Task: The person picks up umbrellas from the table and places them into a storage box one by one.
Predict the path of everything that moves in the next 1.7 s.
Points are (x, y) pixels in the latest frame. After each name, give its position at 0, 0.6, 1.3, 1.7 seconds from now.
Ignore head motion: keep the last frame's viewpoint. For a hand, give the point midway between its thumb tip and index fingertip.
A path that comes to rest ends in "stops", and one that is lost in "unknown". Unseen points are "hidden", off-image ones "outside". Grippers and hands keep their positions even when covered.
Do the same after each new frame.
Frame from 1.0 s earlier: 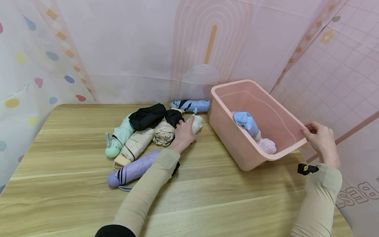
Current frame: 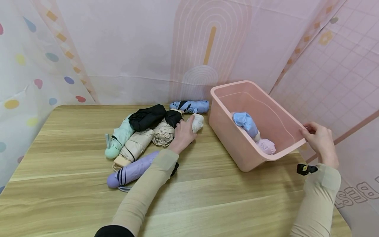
white folded umbrella: (194, 125) (194, 121) (197, 110) hidden
left hand: (187, 125) (187, 120) (188, 110) unknown

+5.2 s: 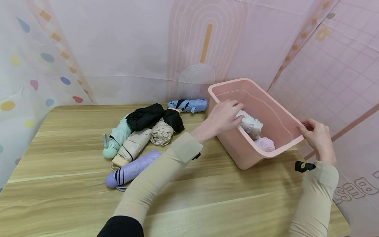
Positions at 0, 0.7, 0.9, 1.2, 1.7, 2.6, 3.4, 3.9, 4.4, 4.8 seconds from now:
purple folded umbrella: (133, 169) (133, 169) (133, 169) (133, 169) (139, 165) (138, 165) (139, 165) (139, 164) (141, 163) (144, 160)
left hand: (233, 112) (186, 125) (175, 130) (158, 140) (145, 158) (140, 162) (142, 162) (144, 162) (146, 159) (148, 156)

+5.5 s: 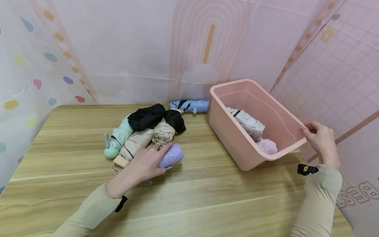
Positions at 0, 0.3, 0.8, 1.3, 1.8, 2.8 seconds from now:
purple folded umbrella: (157, 162) (164, 160) (178, 157) (197, 145) (221, 131) hidden
left hand: (162, 155) (169, 154) (183, 151) (204, 142) (224, 129) unknown

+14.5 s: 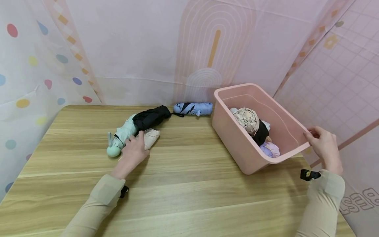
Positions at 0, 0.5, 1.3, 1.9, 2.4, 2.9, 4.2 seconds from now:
cream umbrella with wooden handle: (141, 145) (143, 147) (151, 149) (156, 143) (162, 136) (171, 129) hidden
left hand: (138, 141) (139, 143) (147, 147) (150, 141) (157, 133) (167, 127) unknown

